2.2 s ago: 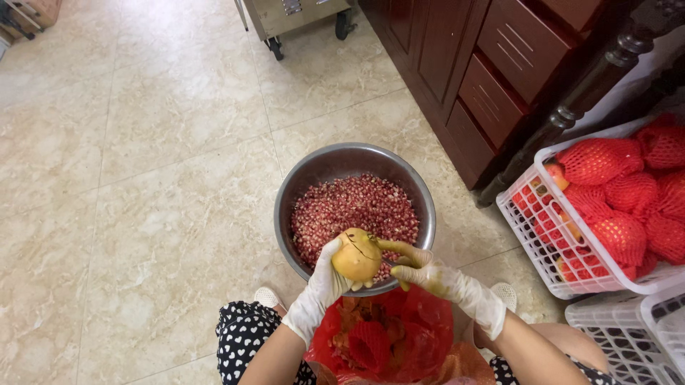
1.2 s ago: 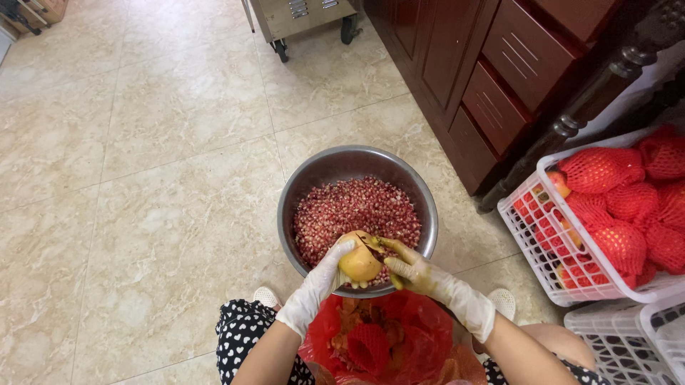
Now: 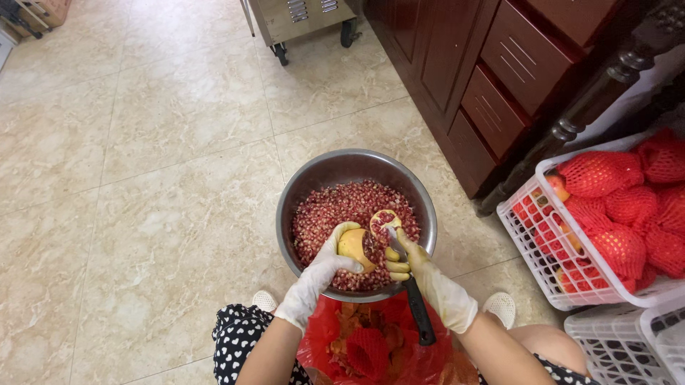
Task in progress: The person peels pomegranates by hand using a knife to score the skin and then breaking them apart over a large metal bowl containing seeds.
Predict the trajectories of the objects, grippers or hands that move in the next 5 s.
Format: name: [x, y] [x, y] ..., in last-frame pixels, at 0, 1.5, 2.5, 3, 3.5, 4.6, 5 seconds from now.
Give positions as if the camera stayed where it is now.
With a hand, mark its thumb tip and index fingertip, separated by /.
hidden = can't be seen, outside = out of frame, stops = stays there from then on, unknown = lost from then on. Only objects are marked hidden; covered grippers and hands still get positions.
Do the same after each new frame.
yellow pomegranate: [359, 250] [319, 221] [319, 221] [319, 221] [319, 221] [319, 221] [324, 216]
black-handled knife: [411, 287] [407, 300] [400, 299] [400, 293] [406, 293] [427, 293] [412, 294]
pomegranate rind cap: [385, 225] [363, 246] [363, 253] [367, 249] [369, 249] [372, 319] [370, 310]
left hand: [358, 269]/[358, 226] [357, 237]/[360, 241] [360, 247]/[363, 248] [358, 248]/[359, 244] [359, 252]/[359, 243] [369, 307]/[371, 308] [347, 230]/[319, 195]
right hand: [397, 230]/[399, 257] [379, 249]/[371, 256] [375, 246]/[366, 261] [382, 245]/[372, 254] [384, 245]/[388, 246] [410, 237]/[403, 246] [395, 251]/[394, 243]

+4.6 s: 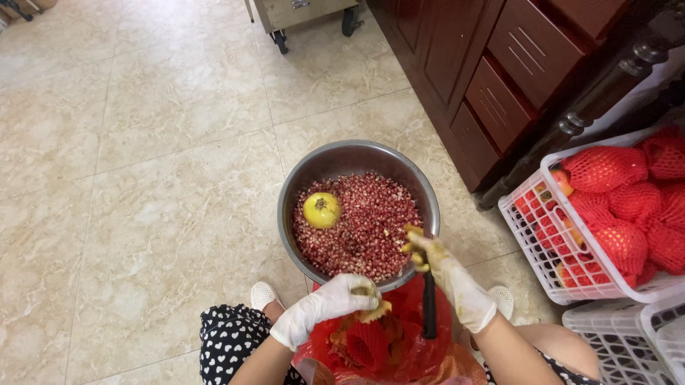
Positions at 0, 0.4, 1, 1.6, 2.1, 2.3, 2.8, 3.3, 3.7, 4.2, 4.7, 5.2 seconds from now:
yellow pomegranate: [321, 210] [325, 206] [360, 222] [345, 228] [346, 233] [344, 234] [349, 233] [346, 225] [349, 233] [348, 224] [349, 226] [350, 232]
black-handled knife: [428, 284] [413, 286] [411, 284] [404, 294] [398, 286] [395, 283] [399, 287] [402, 291] [377, 260] [407, 291] [405, 291] [377, 259]
left hand: [371, 298]/[372, 298] [349, 221]/[321, 184] [346, 209]/[356, 205] [344, 221]/[339, 212] [347, 228]/[339, 213] [337, 223]/[340, 214] [333, 215]/[350, 219] [348, 223]/[334, 205] [332, 216]/[348, 220] [345, 217]/[333, 210] [350, 221]/[339, 203] [334, 215]/[349, 215]
right hand: [413, 228]/[404, 238] [398, 243]/[396, 234] [401, 245]/[393, 225] [382, 256]/[372, 234] [374, 261]/[368, 239] [376, 265]/[369, 237] [386, 262]/[377, 234] [370, 261]/[367, 235] [376, 266]/[375, 233] [376, 259]/[370, 236] [375, 258]/[369, 235] [376, 264]/[373, 230]

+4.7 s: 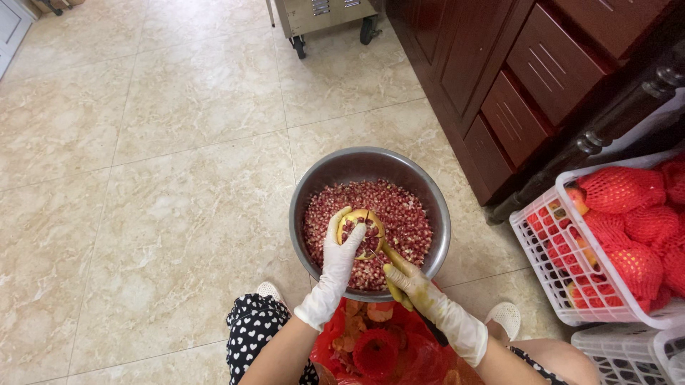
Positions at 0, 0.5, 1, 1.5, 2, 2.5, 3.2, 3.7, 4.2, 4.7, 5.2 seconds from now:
black-handled knife: [414, 303] [388, 268] [421, 301] [412, 302] [387, 268] [418, 304] [413, 301] [392, 260] [422, 301] [389, 272] [405, 261]
left hand: [363, 228]/[353, 210] [346, 221]/[361, 222] [345, 218]/[349, 220] [360, 228]/[345, 210] [344, 219]/[372, 236] [353, 223]/[345, 215] [368, 234]/[353, 209] [346, 221]/[374, 236] [354, 228]/[349, 219] [358, 227]/[354, 216] [341, 216]/[365, 226]

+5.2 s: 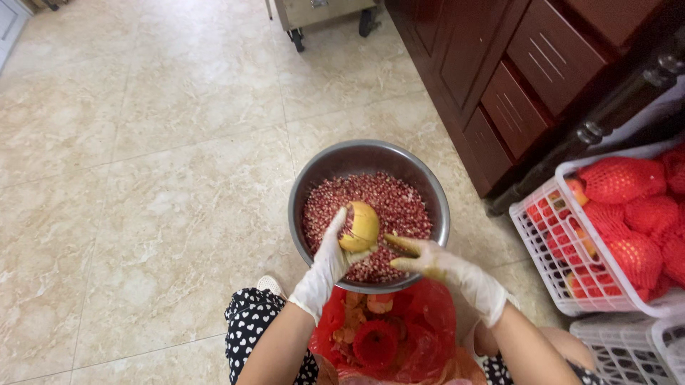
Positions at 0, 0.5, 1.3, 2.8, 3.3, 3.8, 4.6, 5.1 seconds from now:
yellow pomegranate: [359, 227] [366, 239] [370, 242] [371, 245] [368, 246] [363, 219] [368, 209] [368, 209]
black-handled knife: [405, 253] [405, 265] [406, 269] [411, 272] [415, 282] [426, 254] [419, 232] [403, 242]
left hand: [340, 210]/[364, 220] [366, 226]/[362, 220] [351, 218]/[362, 224] [371, 228]/[362, 217] [375, 237]/[341, 227] [355, 221]/[345, 208] [349, 223]/[362, 221] [367, 224]/[376, 218]
right hand: [394, 261]/[388, 235] [385, 224]/[387, 221] [381, 232]/[380, 234] [378, 253]/[380, 227] [373, 265]/[377, 222] [425, 217]/[409, 206] [411, 242]/[407, 222] [405, 263]/[416, 232]

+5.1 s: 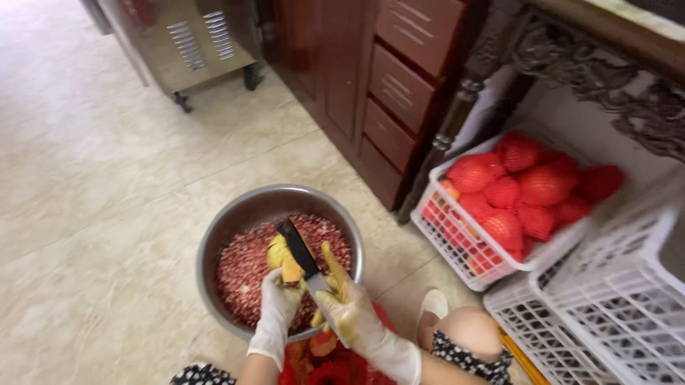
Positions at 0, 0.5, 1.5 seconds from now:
black-handled knife: [312, 276] [307, 299] [307, 277]
right hand: [318, 296]/[322, 262] [315, 306]/[308, 305] [313, 300]/[307, 304]

